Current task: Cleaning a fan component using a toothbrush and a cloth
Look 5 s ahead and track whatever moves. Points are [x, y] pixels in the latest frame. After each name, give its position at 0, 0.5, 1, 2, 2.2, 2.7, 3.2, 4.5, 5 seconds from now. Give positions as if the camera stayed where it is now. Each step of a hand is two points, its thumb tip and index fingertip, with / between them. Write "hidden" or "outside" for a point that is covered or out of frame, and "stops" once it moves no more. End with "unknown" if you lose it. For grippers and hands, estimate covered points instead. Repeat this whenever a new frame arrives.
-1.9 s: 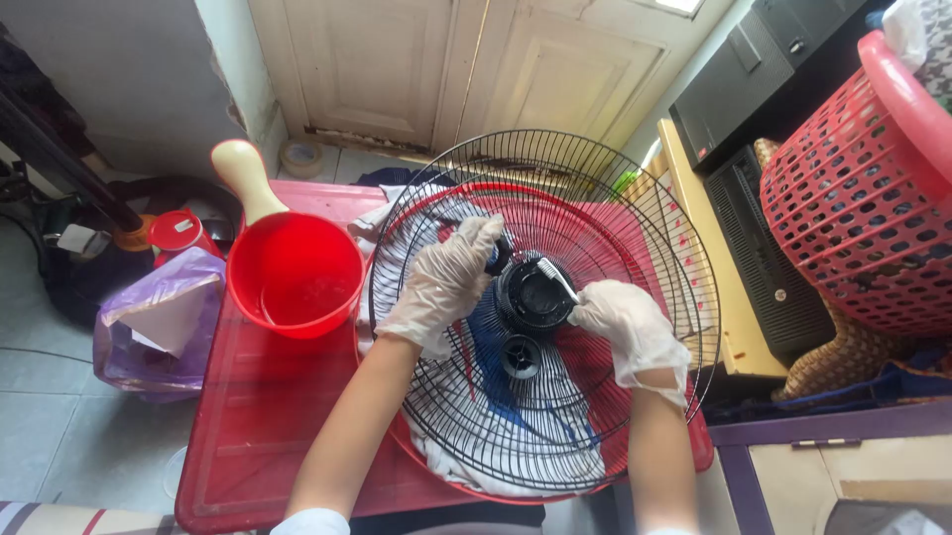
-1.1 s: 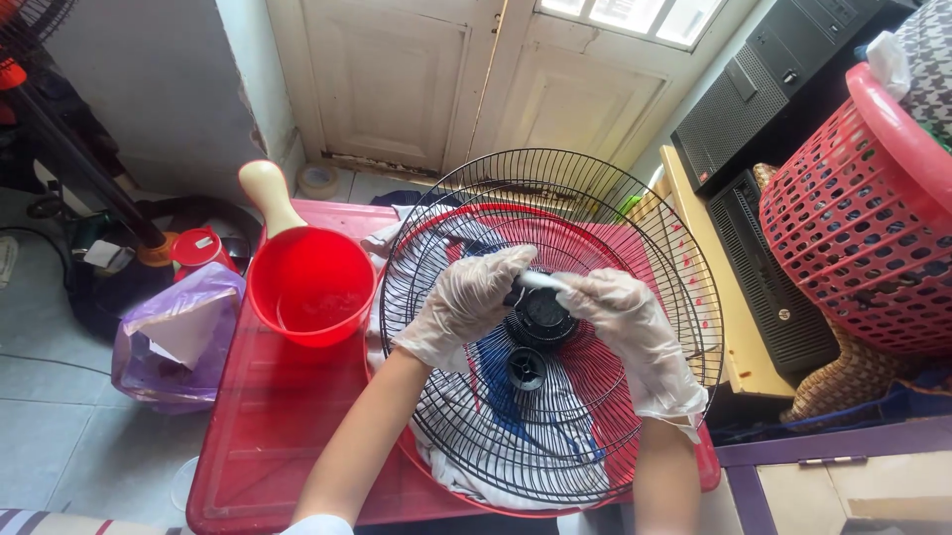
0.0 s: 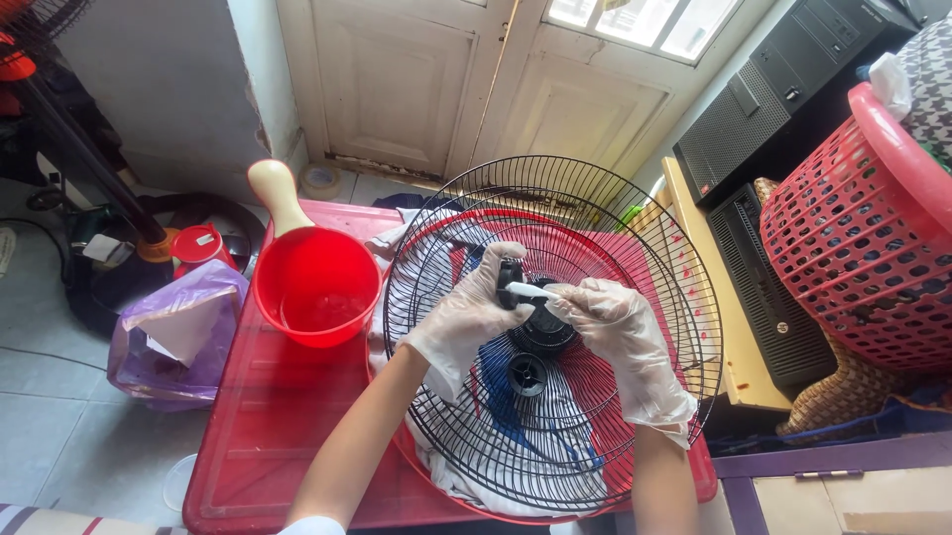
white toothbrush: [533, 291] [538, 285] [519, 280] [517, 271] [505, 297] [492, 314] [478, 313] [503, 301] [500, 306]
black ribbed fan locking ring: [509, 282] [502, 275] [495, 279] [490, 283] [473, 298] [479, 302] [457, 363] [504, 433] [518, 421]
left hand: [523, 317]/[528, 253] [517, 280]/[521, 248] [508, 271]/[517, 249] [529, 316]/[521, 252] [476, 233]/[498, 251] [448, 255]/[510, 250] [425, 260]/[507, 236] [485, 431]/[510, 421] [485, 411]/[500, 394]
right hand: [545, 305]/[550, 300] [558, 307]/[552, 285] [544, 303]/[545, 297] [524, 293]/[521, 292] [563, 325]/[558, 316] [512, 331]/[512, 319] [531, 326]/[513, 312] [528, 323]/[532, 316] [528, 329]/[530, 320]

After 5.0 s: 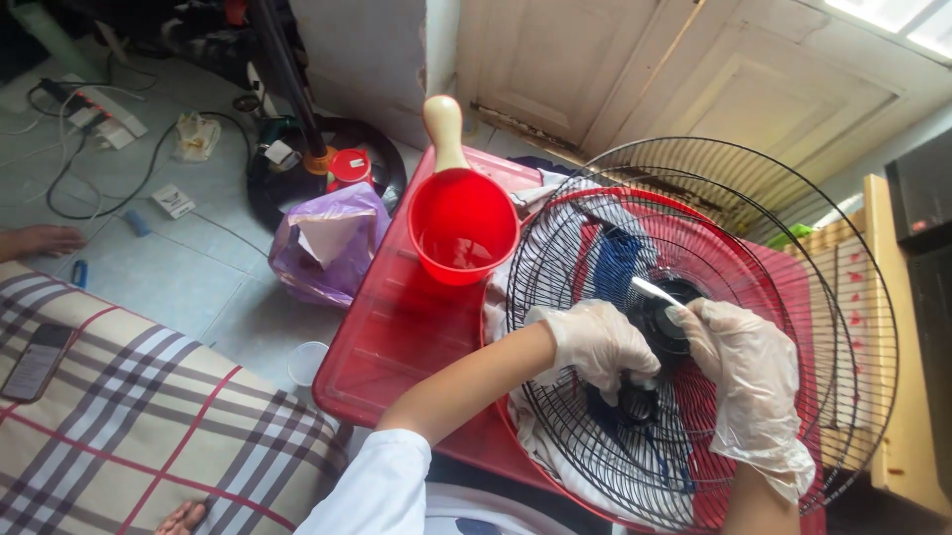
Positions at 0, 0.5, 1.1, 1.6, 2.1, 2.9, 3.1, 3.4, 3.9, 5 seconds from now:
white toothbrush: [657, 293] [676, 296] [671, 305] [689, 294] [710, 263] [653, 273] [630, 282] [617, 290] [646, 275] [657, 296]
black round fan blade cap: hidden [658, 378] [658, 383] [669, 330] [685, 252] [646, 252] [638, 253] [634, 264] [645, 269] [639, 292]
left hand: [602, 392]/[624, 381] [660, 377]/[642, 372] [618, 383]/[639, 366] [672, 362]/[657, 356] [675, 247]/[673, 255] [648, 211]/[646, 224] [629, 220]/[619, 220] [603, 243]/[649, 219] [653, 198]/[662, 253] [648, 209]/[686, 303]
right hand: [682, 326]/[688, 318] [703, 331]/[711, 325] [696, 331]/[703, 342] [709, 320]/[717, 335] [711, 293]/[712, 286] [683, 297]/[692, 271] [653, 303]/[664, 278] [638, 306]/[648, 298] [653, 299]/[652, 295] [696, 348]/[677, 318]

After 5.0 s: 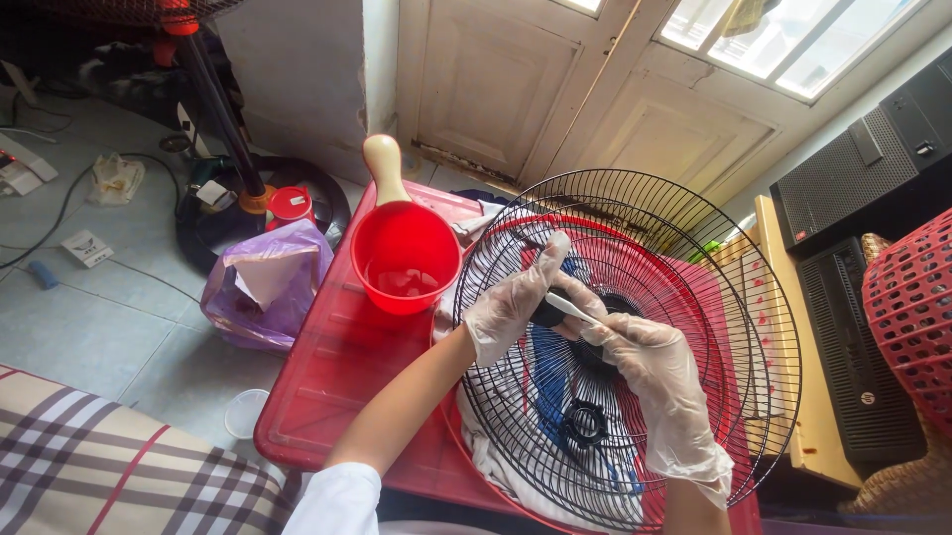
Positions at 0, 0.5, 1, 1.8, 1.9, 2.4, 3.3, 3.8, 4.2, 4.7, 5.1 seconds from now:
white toothbrush: [571, 309] [577, 315] [554, 290] [539, 294] [541, 294] [584, 288] [540, 310] [577, 292] [573, 289] [577, 290] [569, 300]
black round fan blade cap: [549, 308] [547, 308] [522, 271] [533, 273] [523, 266] [543, 280] [530, 279] [536, 280] [530, 279] [541, 286] [548, 294]
left hand: [553, 235]/[596, 313] [532, 226]/[596, 313] [483, 216]/[548, 235] [486, 225]/[540, 231] [472, 225]/[523, 220] [522, 226]/[570, 234] [511, 228]/[550, 237] [527, 230]/[561, 239] [517, 229]/[553, 238] [528, 241]/[569, 248] [545, 239]/[585, 262]
right hand: [608, 351]/[591, 327] [603, 338]/[598, 348] [567, 326]/[561, 347] [557, 320]/[558, 339] [557, 322]/[557, 335] [634, 320]/[609, 310] [563, 337]/[566, 350] [629, 326]/[610, 310] [585, 317]/[581, 344] [593, 320]/[593, 342] [587, 323]/[586, 335]

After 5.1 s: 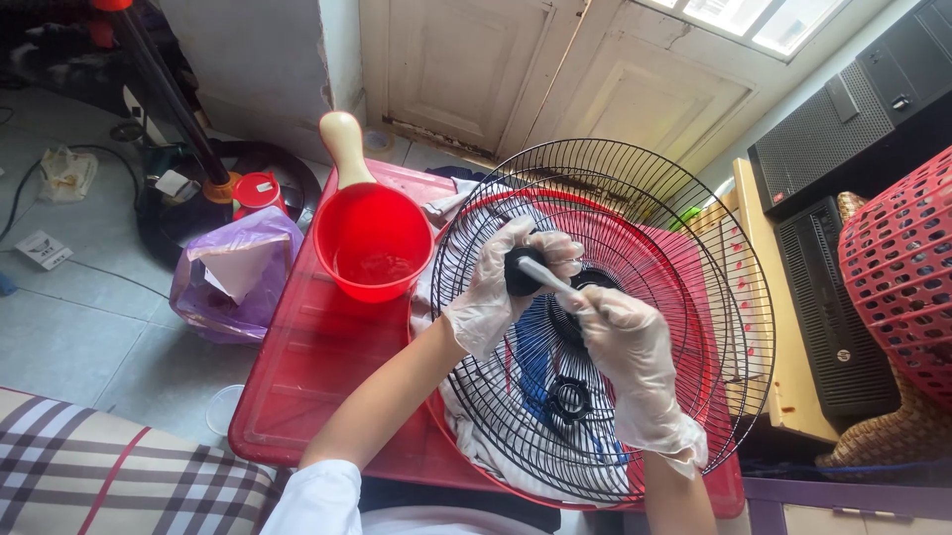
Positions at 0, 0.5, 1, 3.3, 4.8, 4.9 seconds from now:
white toothbrush: [546, 276] [568, 287] [558, 277] [355, 234] hidden hidden
black round fan blade cap: [525, 270] [537, 292] [535, 283] hidden hidden hidden
left hand: [520, 214]/[561, 236] [546, 222]/[584, 283] [541, 212]/[571, 261] [468, 264]/[482, 258] [525, 289]/[532, 290] [514, 284]/[521, 284]
right hand: [565, 299]/[564, 311] [605, 302]/[603, 308] [589, 299]/[587, 316] [443, 248]/[438, 243] [409, 241]/[419, 236] [397, 220]/[403, 216]

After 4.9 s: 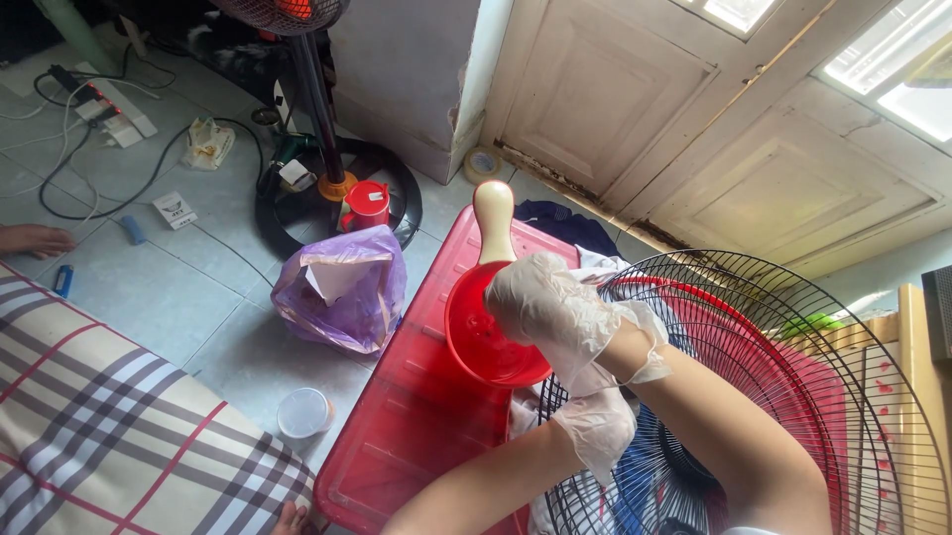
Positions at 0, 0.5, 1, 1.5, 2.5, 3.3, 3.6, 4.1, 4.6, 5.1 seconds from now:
white toothbrush: hidden [500, 333] [506, 333] [538, 399] [706, 448] [660, 435] [655, 429] [668, 440] [689, 437] [689, 438]
black round fan blade cap: hidden hidden hidden [645, 394] [627, 379] [641, 397] [639, 392] [640, 389] [683, 416] [674, 416]
left hand: [603, 369]/[610, 370] [572, 350]/[584, 354] [569, 342]/[581, 352] [644, 376]/[661, 377] [622, 348]/[653, 345] [641, 363]/[658, 367] [632, 356]/[651, 360] [625, 348]/[653, 348] [654, 351]/[714, 379] [659, 357]/[716, 388]
right hand: [523, 309]/[530, 306] [531, 321]/[538, 316] [545, 349]/[586, 347] [597, 397]/[603, 419] [720, 490]/[713, 518] [682, 474]/[679, 471] [686, 481]/[675, 474] [703, 495]/[689, 487] [716, 482]/[703, 501] [717, 486]/[709, 512]

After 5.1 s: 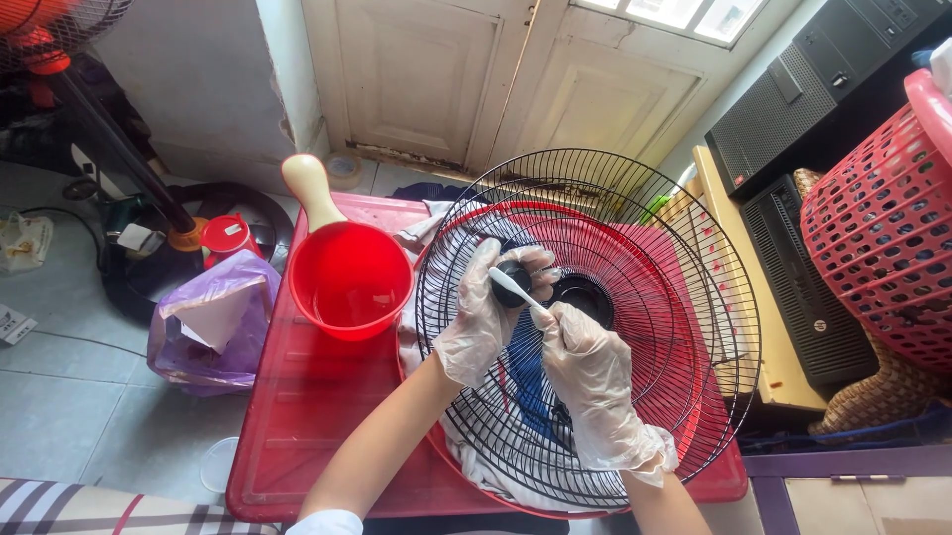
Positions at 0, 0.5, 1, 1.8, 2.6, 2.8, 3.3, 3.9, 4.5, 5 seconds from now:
white toothbrush: [515, 288] [542, 282] [539, 305] [550, 300] [533, 297] [529, 295] [509, 301] stops
black round fan blade cap: [510, 282] [511, 294] [520, 312] [524, 315] [503, 298] [494, 290] [473, 280] [484, 285] [497, 290] [493, 288]
left hand: [481, 240]/[532, 247] [493, 244]/[538, 250] [521, 249]/[562, 282] [527, 260]/[561, 292] [497, 250]/[510, 262] [477, 248]/[483, 262] [447, 244]/[470, 245] [447, 250]/[487, 251] [472, 249]/[505, 253] [464, 246]/[497, 258]
right hand: [544, 314]/[546, 336] [571, 308]/[570, 328] [572, 314]/[577, 331] [589, 310]/[595, 325] [559, 326]/[564, 345] [545, 320]/[546, 351] [533, 330]/[524, 349] [534, 320]/[526, 338] [537, 316]/[532, 336] [544, 320]/[535, 326]

